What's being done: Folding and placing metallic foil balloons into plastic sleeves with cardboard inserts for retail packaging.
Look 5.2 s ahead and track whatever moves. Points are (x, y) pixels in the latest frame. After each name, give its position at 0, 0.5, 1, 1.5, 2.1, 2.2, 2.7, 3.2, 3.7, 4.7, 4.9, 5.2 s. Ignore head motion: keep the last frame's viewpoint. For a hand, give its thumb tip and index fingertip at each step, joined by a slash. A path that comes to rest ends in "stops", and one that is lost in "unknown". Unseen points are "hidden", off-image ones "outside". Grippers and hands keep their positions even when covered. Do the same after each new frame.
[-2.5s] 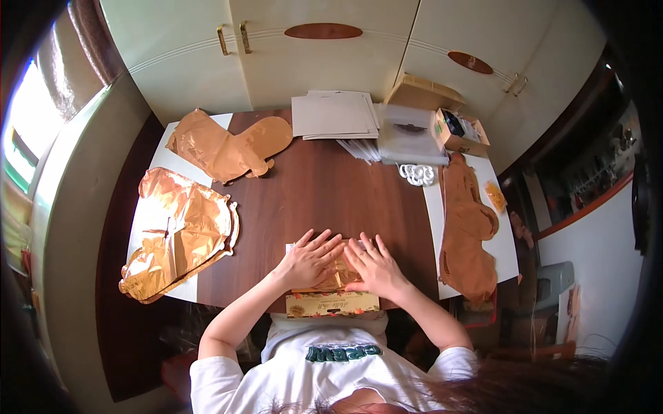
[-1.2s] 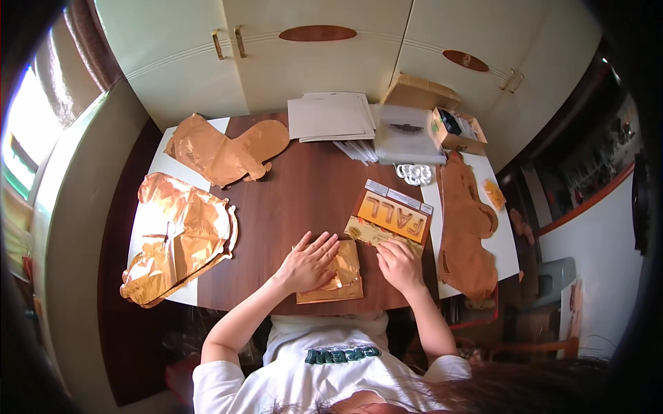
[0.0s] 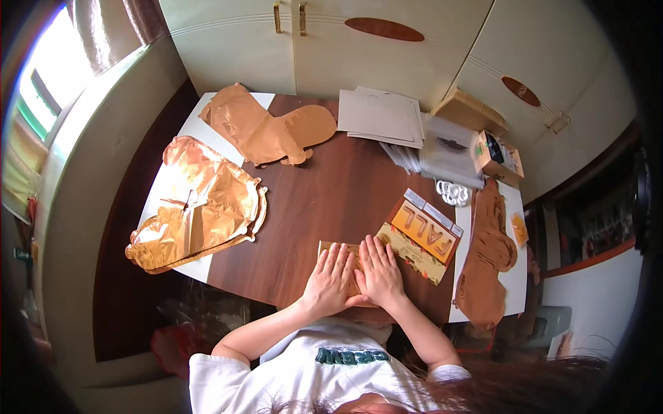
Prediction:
folded gold foil balloon: (347, 274) (346, 274) (346, 274) (342, 273) (340, 282) (336, 285) (335, 289) (288, 269) (312, 269) (354, 268) stops
FALL printed cardboard insert: (420, 237) (420, 237) (420, 237) (420, 237) (420, 237) (420, 237) (416, 241) (388, 293) (371, 263) (361, 268) stops
left hand: (367, 297)/(349, 253) (366, 299)/(348, 252) (362, 301)/(349, 251) (351, 295)/(332, 245) (344, 325)/(344, 283) (336, 319)/(340, 286) (327, 311)/(337, 291) (261, 279)/(274, 268) (283, 270)/(304, 266) (328, 258)/(331, 248) (345, 273)/(348, 245) (348, 288)/(352, 239)

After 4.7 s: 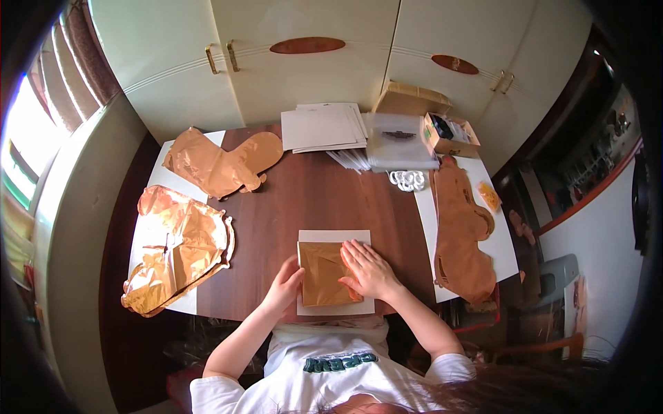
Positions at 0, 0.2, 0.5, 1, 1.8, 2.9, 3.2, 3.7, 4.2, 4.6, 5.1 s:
folded gold foil balloon: (329, 273) (330, 274) (332, 273) (331, 273) (301, 310) (283, 315) (274, 314) (279, 310) (259, 295) (287, 309) (294, 314)
FALL printed cardboard insert: (336, 271) (336, 271) (336, 271) (336, 271) (305, 303) (283, 308) (276, 307) (281, 304) (258, 290) (286, 304) (295, 309)
clear plastic sleeve: hidden hidden hidden hidden hidden (395, 142) (393, 140) (400, 129) (328, 255) (323, 249) (320, 247)
left hand: (302, 269)/(304, 259) (321, 279)/(317, 253) (329, 293)/(321, 247) (306, 301)/(306, 245) (283, 321)/(291, 325) (278, 338)/(283, 337) (269, 335)/(276, 334) (265, 330)/(273, 325) (254, 316)/(259, 309) (280, 325)/(286, 320) (284, 332)/(290, 327)
right hand: (341, 279)/(345, 247) (341, 280)/(345, 247) (340, 288)/(345, 246) (354, 304)/(345, 248) (338, 322)/(304, 275) (397, 155)/(397, 151) (405, 152)/(407, 152) (406, 150)/(407, 147) (316, 269)/(318, 267) (307, 268)/(306, 264) (307, 270)/(308, 271)

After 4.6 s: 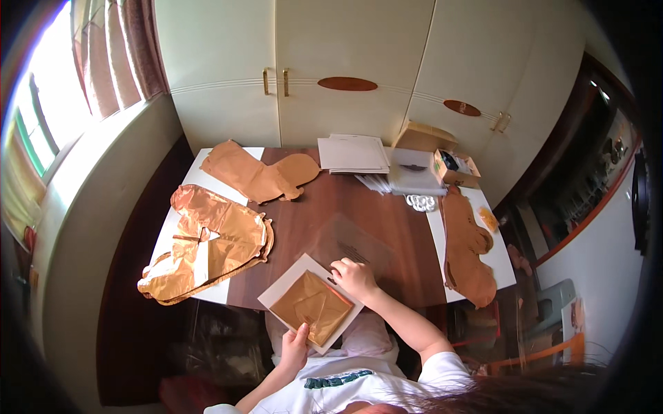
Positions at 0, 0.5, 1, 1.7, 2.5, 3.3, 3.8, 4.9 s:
folded gold foil balloon: (312, 308) (317, 315) (304, 313) (314, 308) (325, 311) (327, 308) (330, 305) (333, 297)
FALL printed cardboard insert: (312, 303) (317, 309) (306, 307) (316, 304) (330, 304) (330, 302) (330, 301) (332, 292)
clear plastic sleeve: (350, 254) (347, 252) (343, 258) (349, 258) (362, 265) (351, 268) (344, 265) (337, 281)
left hand: (304, 324)/(310, 320) (307, 330)/(311, 327) (302, 331)/(305, 326) (313, 324)/(320, 325) (326, 328)/(331, 325) (312, 319)/(318, 319) (322, 328)/(325, 324) (325, 321)/(329, 318)
right hand: (334, 270)/(333, 267) (333, 273)/(335, 274) (333, 283)/(334, 283) (340, 286)/(345, 284) (325, 280)/(329, 277) (333, 286)/(333, 283) (337, 287)/(337, 284) (342, 310)/(344, 310)

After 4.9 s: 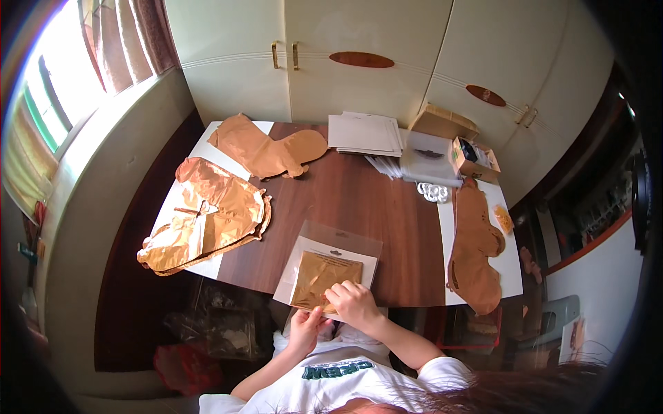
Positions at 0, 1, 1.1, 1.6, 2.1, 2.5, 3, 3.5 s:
folded gold foil balloon: (327, 283) (332, 275) (333, 273) (328, 270) (328, 267) (327, 264) (337, 259) (342, 271)
FALL printed cardboard insert: (327, 277) (330, 269) (331, 267) (327, 264) (327, 262) (326, 259) (336, 258) (343, 274)
clear plastic sleeve: (331, 267) (330, 268) (331, 268) (327, 266) (327, 264) (326, 261) (336, 262) (344, 275)
left hand: (316, 307)/(320, 304) (295, 305)/(324, 303) (296, 304)/(325, 302) (317, 314)/(323, 312) (305, 295)/(310, 284) (300, 293)/(308, 280) (298, 278)/(307, 262) (303, 276)/(310, 264)
right hand: (333, 299)/(335, 299) (329, 301)/(326, 289) (329, 298)/(326, 287) (336, 300)/(339, 274) (345, 298)/(343, 279) (349, 290)/(345, 280) (402, 219)/(402, 214) (440, 196)/(441, 193)

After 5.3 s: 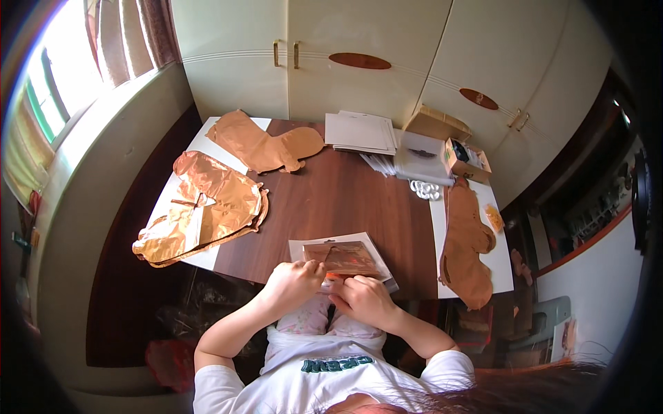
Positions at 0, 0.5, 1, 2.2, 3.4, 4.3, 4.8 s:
right hand: (333, 299)/(335, 286) (326, 299)/(346, 283) (341, 299)/(346, 278) (329, 324)/(336, 287) (331, 323)/(333, 291) (335, 315)/(344, 286) (329, 313)/(340, 280)

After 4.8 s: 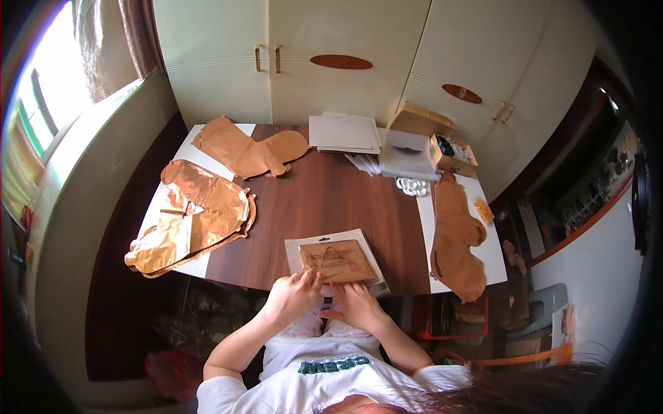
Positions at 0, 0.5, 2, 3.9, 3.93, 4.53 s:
FALL printed cardboard insert: (334, 260) (326, 258) (325, 259) (320, 255) (319, 254) hidden
clear plastic sleeve: (335, 263) (326, 261) (325, 262) (321, 259) (320, 258) hidden
white plastic straw: hidden hidden hidden (375, 194) (377, 201) (356, 290)
left hand: (308, 292)/(313, 275) (301, 290)/(306, 278) (305, 276)/(300, 236) (313, 289)/(309, 240) (313, 289)/(309, 240) unknown
right hand: (323, 314)/(331, 281) (353, 290)/(350, 270) (333, 283)/(331, 245) (376, 206)/(382, 204) (378, 212)/(384, 210) (362, 302)/(367, 299)

